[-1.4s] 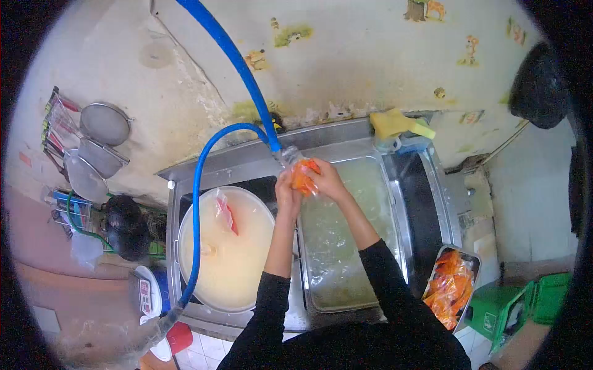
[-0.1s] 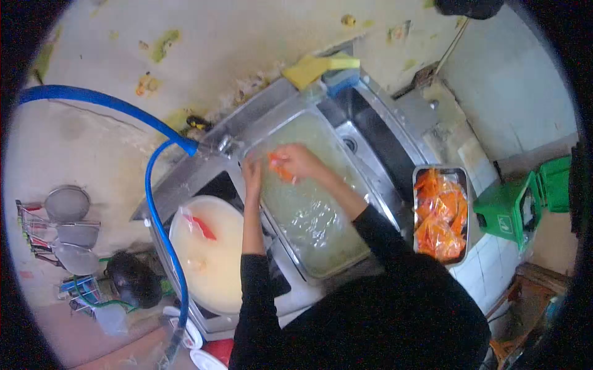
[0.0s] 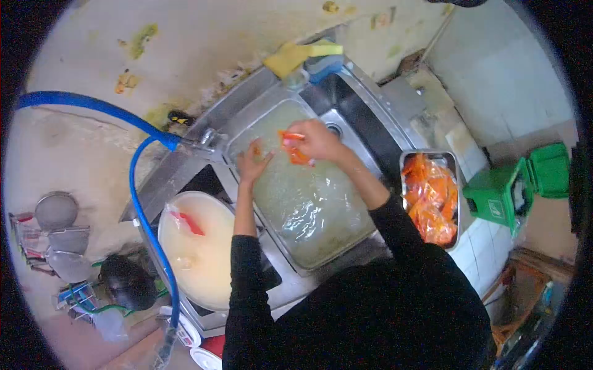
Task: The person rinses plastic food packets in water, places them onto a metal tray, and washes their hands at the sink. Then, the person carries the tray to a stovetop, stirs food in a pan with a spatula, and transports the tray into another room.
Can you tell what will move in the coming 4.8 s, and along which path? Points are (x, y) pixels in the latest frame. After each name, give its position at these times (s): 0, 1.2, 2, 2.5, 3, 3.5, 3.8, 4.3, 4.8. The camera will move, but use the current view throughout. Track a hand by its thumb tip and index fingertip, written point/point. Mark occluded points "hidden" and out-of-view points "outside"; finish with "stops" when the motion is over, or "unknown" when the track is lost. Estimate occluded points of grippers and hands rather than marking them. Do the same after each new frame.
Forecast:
small orange plastic food packet: hidden (219, 153) (197, 161) (287, 161) hidden hidden hidden hidden hidden
left hand: (269, 153)/(253, 140) (211, 150)/(217, 145) (193, 160)/(193, 151) (245, 187)/(246, 182) (414, 204)/(396, 168) (447, 206)/(437, 169) (444, 199)/(439, 171) (436, 194)/(433, 171) (427, 180)/(422, 170)
right hand: (287, 145)/(291, 142) (270, 165)/(268, 151) (193, 158)/(192, 151) (288, 157)/(289, 156) (454, 193)/(462, 181) (452, 201)/(463, 183) (443, 197)/(455, 179) (438, 188)/(439, 170) (427, 210)/(432, 176)

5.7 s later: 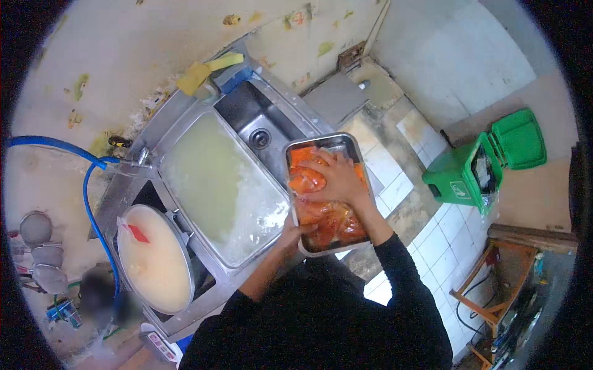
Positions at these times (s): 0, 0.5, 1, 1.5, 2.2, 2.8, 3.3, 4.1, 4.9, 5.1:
metal tray of orange food packets: (328, 194) (268, 196) (239, 197) (233, 197) (224, 211) (284, 205) (347, 194) (285, 186) stops
left hand: (318, 226)/(310, 204) (250, 227)/(242, 200) (214, 220)/(209, 198) (201, 218)/(202, 197) (193, 224)/(195, 212) (252, 239)/(245, 214) (325, 219)/(325, 204) (229, 179)/(234, 176) (217, 173)/(220, 168) (216, 166)/(220, 162)
right hand: (309, 197)/(307, 165) (245, 190)/(244, 156) (216, 186)/(221, 156) (210, 179)/(222, 150) (199, 189)/(209, 162) (257, 201)/(265, 161) (332, 193)/(345, 164) (226, 67)/(227, 65) (225, 67)/(225, 65) (223, 63)/(221, 61)

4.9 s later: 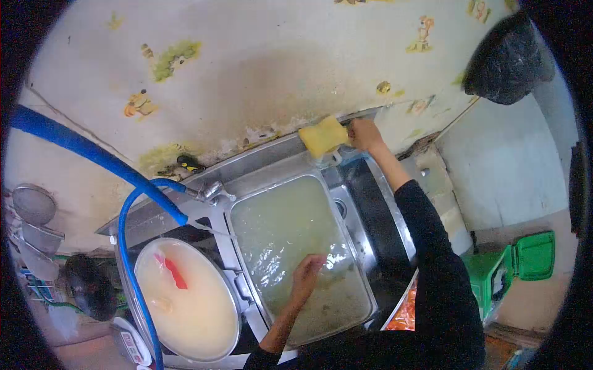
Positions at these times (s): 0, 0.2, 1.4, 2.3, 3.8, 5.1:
yellow-green sponge: (350, 134) (351, 130) (290, 250) (274, 259) (362, 126) (361, 137)
left hand: (320, 263)/(324, 258) (325, 259)/(329, 254) (279, 225)/(299, 205) (282, 264)/(287, 253) (252, 248)/(255, 247) (196, 213)/(218, 191)
right hand: (354, 136)/(354, 133) (357, 132)/(354, 127) (293, 264)/(294, 257) (276, 269)/(274, 248) (356, 120)/(374, 125) (210, 222)/(204, 209)

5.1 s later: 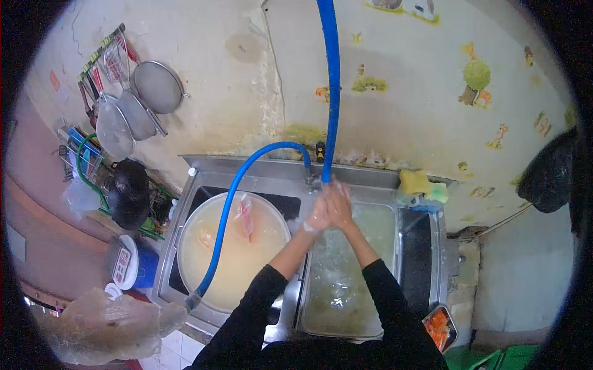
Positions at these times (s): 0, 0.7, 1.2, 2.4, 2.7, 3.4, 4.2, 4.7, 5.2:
left hand: (324, 184)/(339, 180) (321, 188)/(329, 191) (318, 179)/(323, 182) (321, 185)/(326, 191) (318, 185)/(328, 187) (312, 195)/(318, 192) (330, 197)/(336, 201) (311, 216)/(309, 213) (351, 286)/(351, 285)
right hand: (325, 196)/(324, 185) (314, 202)/(315, 188) (312, 218)/(310, 208) (323, 193)/(321, 189) (316, 186)/(320, 191) (318, 195)/(317, 191) (327, 198)/(330, 197) (342, 166)/(334, 174) (358, 284)/(356, 271)

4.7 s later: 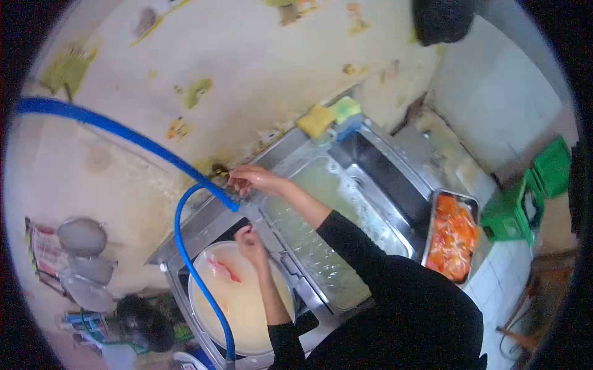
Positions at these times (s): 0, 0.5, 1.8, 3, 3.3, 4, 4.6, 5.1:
metal tray of orange food packets: (452, 237) (452, 237) (451, 245) (492, 359) hidden hidden hidden hidden
left hand: (253, 229)/(249, 228) (338, 251)/(338, 249) (435, 226)/(434, 223) (490, 354)/(489, 350) (501, 368)/(499, 367) unknown
right hand: (232, 174)/(234, 185) (339, 247)/(329, 237) (479, 229)/(474, 233) (501, 366)/(497, 367) unknown

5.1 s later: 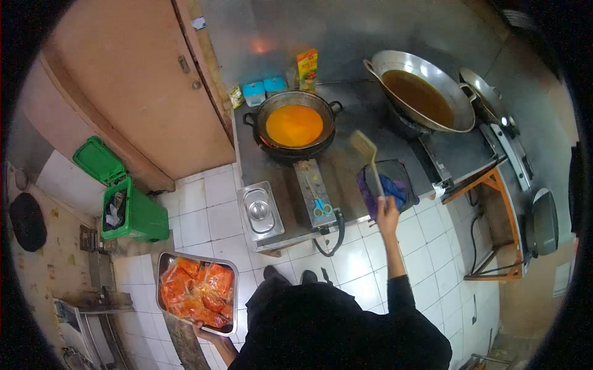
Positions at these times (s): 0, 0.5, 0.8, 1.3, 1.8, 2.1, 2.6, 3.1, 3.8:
metal tray of orange food packets: (197, 293) (187, 262) (184, 262) (190, 260) (198, 264) (197, 267) (193, 268) (192, 270) (189, 272)
slotted spatula: (371, 162) (313, 101) (304, 120) (282, 131) (273, 121) (285, 128) (297, 132) (287, 134) (299, 122)
left hand: (200, 322)/(193, 304) (184, 294)/(184, 279) (180, 293)/(181, 278) (185, 293)/(187, 279) (195, 299)/(195, 283) (195, 301)/(195, 286) (192, 300)/(190, 286) stops
right hand: (383, 198)/(384, 202) (340, 121)/(343, 115) (333, 131)/(337, 129) (309, 136)/(315, 145) (310, 131)/(317, 136) (321, 131)/(326, 133) (318, 137)/(318, 135) (311, 133)/(314, 138) (315, 133)/(312, 126)

